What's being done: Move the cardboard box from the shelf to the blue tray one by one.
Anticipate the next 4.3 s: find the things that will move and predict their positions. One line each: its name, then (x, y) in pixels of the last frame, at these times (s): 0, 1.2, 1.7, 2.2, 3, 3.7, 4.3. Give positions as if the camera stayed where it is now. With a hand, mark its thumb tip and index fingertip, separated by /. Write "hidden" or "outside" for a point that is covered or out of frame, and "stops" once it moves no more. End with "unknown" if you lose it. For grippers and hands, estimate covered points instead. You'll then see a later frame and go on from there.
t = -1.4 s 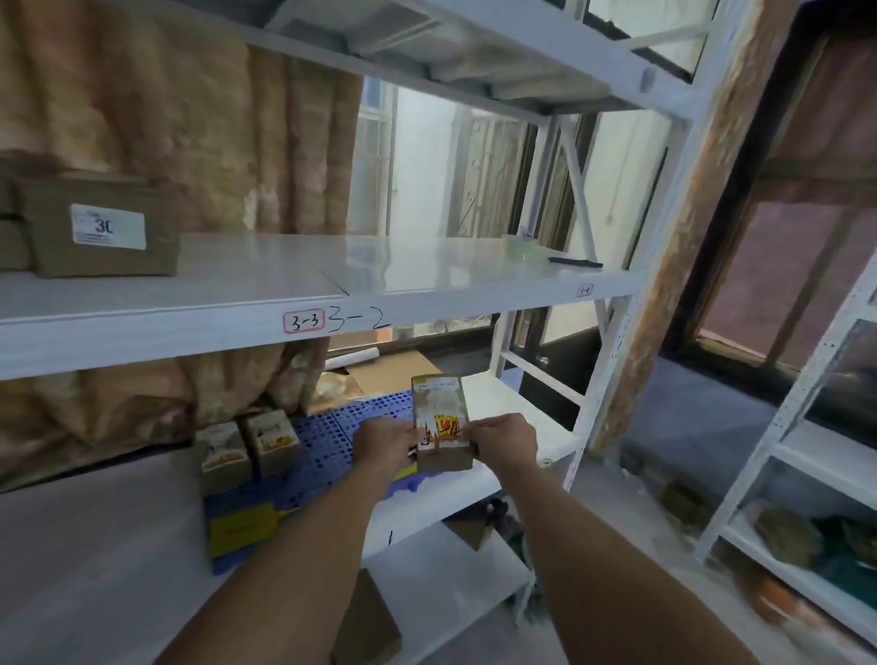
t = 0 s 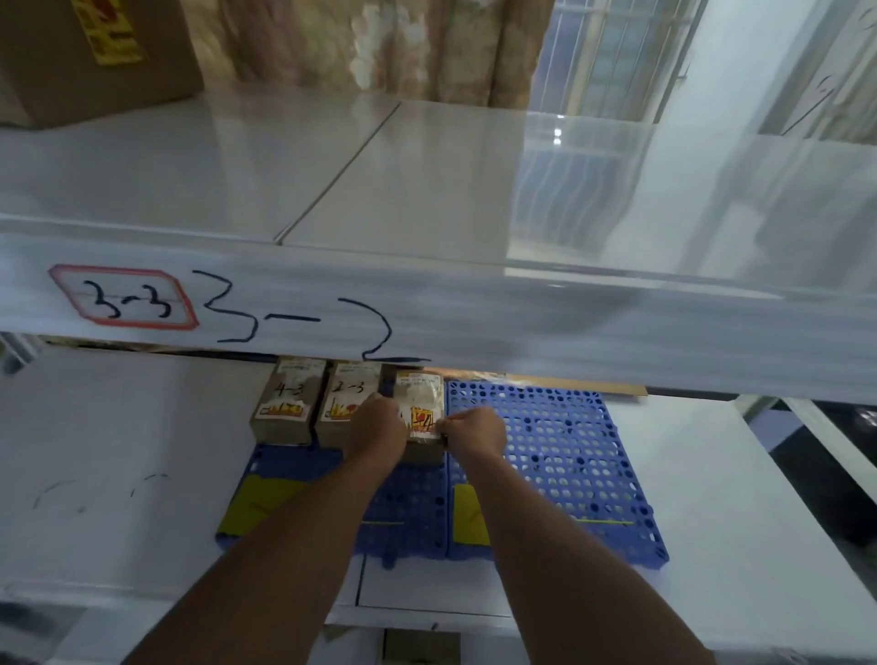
small box with white and yellow label: (419, 414) (382, 425) stops
left hand: (387, 418)/(387, 428) (384, 393)/(363, 382) (156, 450)/(162, 383) unknown
right hand: (437, 421)/(439, 430) (409, 394)/(431, 361) (172, 456)/(252, 398) unknown

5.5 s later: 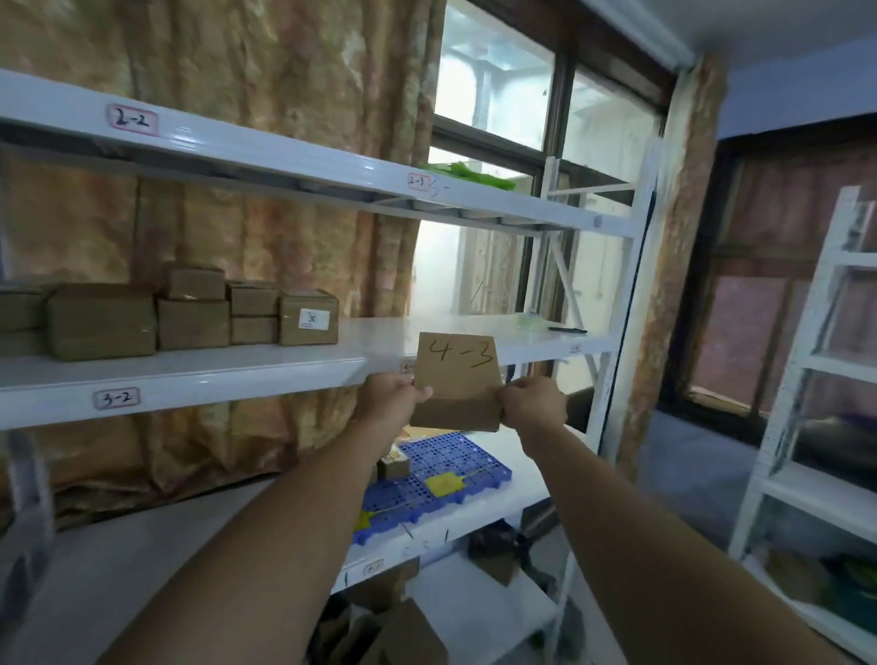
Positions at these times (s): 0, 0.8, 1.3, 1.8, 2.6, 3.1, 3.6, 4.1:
small box with white and yellow label: (395, 463) (395, 463) (395, 463) (395, 463) (395, 463) (392, 446) (385, 451) (386, 452)
flat cardboard box marked 4-3: (456, 381) (425, 445) (362, 437) (347, 446) (344, 454) stops
left hand: (430, 387)/(418, 389) (413, 453)/(406, 459) (350, 447)/(339, 449) (331, 448)/(332, 455) (323, 454)/(326, 461) (304, 457)/(300, 476) (303, 460)/(304, 482) (305, 464)/(291, 475)
right hand: (496, 388)/(496, 394) (462, 445)/(458, 451) (393, 431)/(393, 437) (372, 435)/(376, 442) (370, 443)/(370, 452) (398, 443)/(399, 454) (393, 451)/(391, 459) (394, 444)/(396, 447)

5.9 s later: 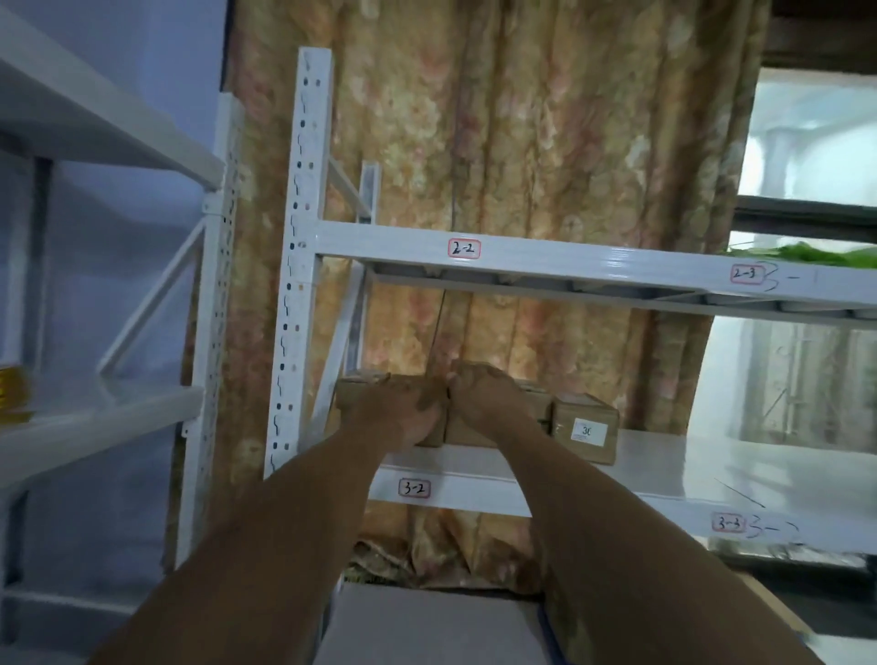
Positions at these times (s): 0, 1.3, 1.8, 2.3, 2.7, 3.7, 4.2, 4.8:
small cardboard box with yellow sticker: hidden (472, 360) (485, 364) (589, 428) (857, 605) (759, 615) (680, 597) (667, 608)
left hand: (443, 390)/(428, 403) (455, 348)/(456, 354) (459, 374)/(462, 368) (555, 445)/(562, 444) (816, 612)/(820, 626) (736, 620)/(745, 629) (669, 601)/(662, 600) (660, 606)/(653, 603)
right hand: (447, 370)/(464, 376) (490, 363)/(501, 359) (504, 372)/(501, 378) (629, 428)/(623, 434) outside (785, 622)/(778, 634) (700, 592)/(696, 603) (674, 605)/(668, 608)

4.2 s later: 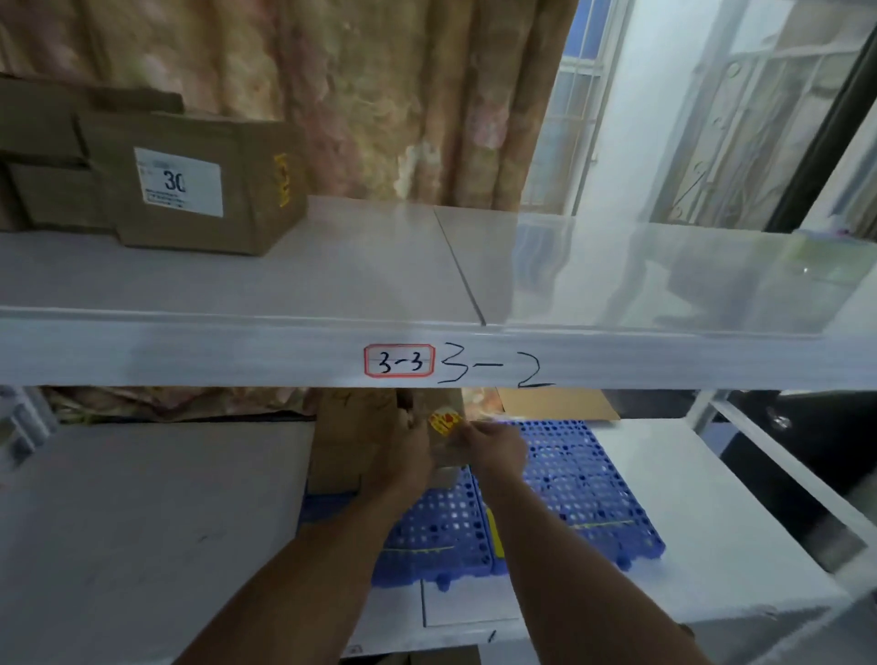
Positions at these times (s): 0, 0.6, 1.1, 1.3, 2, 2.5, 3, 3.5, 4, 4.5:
left hand: (430, 428)/(428, 425) (427, 431)/(424, 426) (417, 440)/(415, 420) (414, 429)/(396, 417) (146, 435)/(165, 416) outside outside outside outside outside
right hand: (461, 421)/(456, 431) (445, 428)/(439, 431) (451, 426)/(441, 434) (445, 420)/(445, 422) (186, 422)/(239, 397) outside outside outside outside outside

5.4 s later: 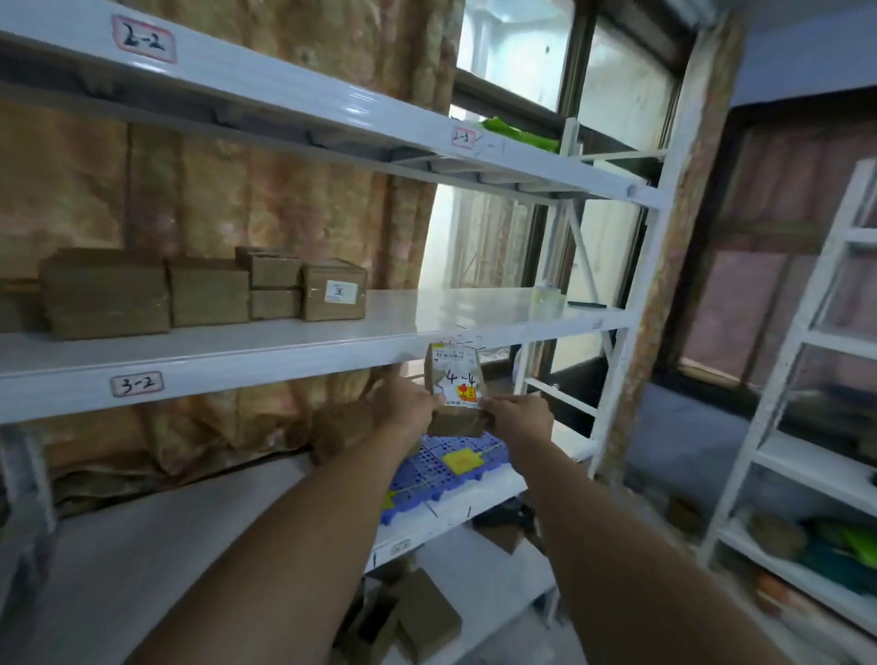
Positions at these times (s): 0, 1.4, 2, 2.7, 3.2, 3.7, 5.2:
small box with white label marked 4-4: (455, 388) (358, 414) (360, 423) (354, 413) stops
left hand: (446, 394)/(433, 400) (344, 408)/(346, 408) (350, 411)/(350, 416) (357, 395)/(346, 411) (341, 402)/(304, 415) (212, 428)/(157, 417) (57, 248)/(62, 293)
right hand: (475, 400)/(482, 404) (375, 395)/(378, 390) (376, 404)/(380, 403) (381, 400)/(382, 398) (345, 403)/(340, 401) (223, 420)/(229, 413) (105, 256)/(154, 254)

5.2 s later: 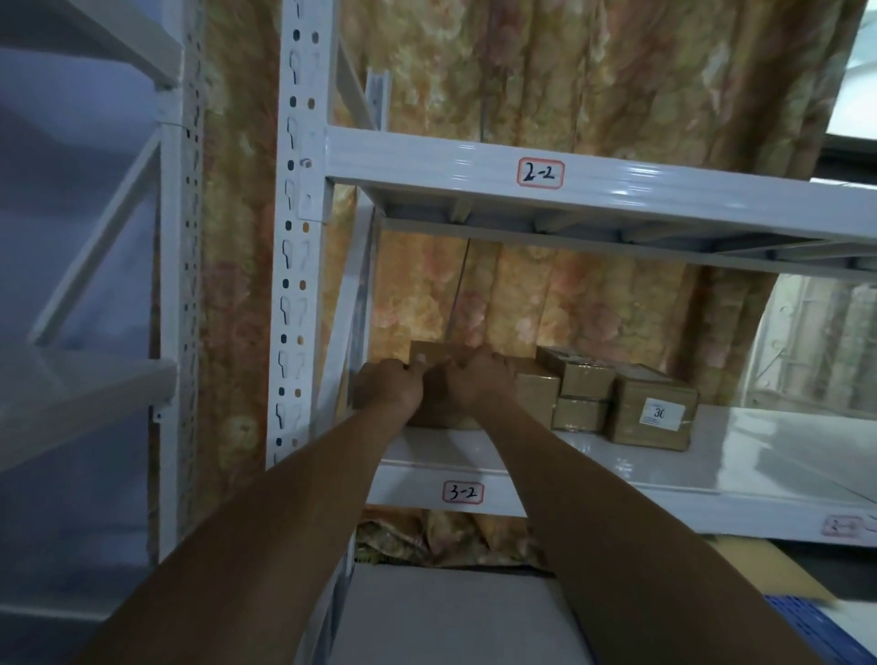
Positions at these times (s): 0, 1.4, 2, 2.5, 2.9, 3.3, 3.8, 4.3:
larger cardboard box marked 3-2: (441, 385) (489, 330) (720, 427) outside outside outside (806, 603) (770, 609)
left hand: (421, 348)/(412, 384) (475, 344)/(454, 360) (711, 456)/(710, 487) outside outside (870, 626)/(859, 637) (809, 596)/(804, 614) (776, 597)/(804, 616)
right hand: (450, 357)/(481, 355) (549, 332)/(548, 326) outside/(860, 448) outside outside outside outside/(871, 611) (827, 598)/(815, 601)

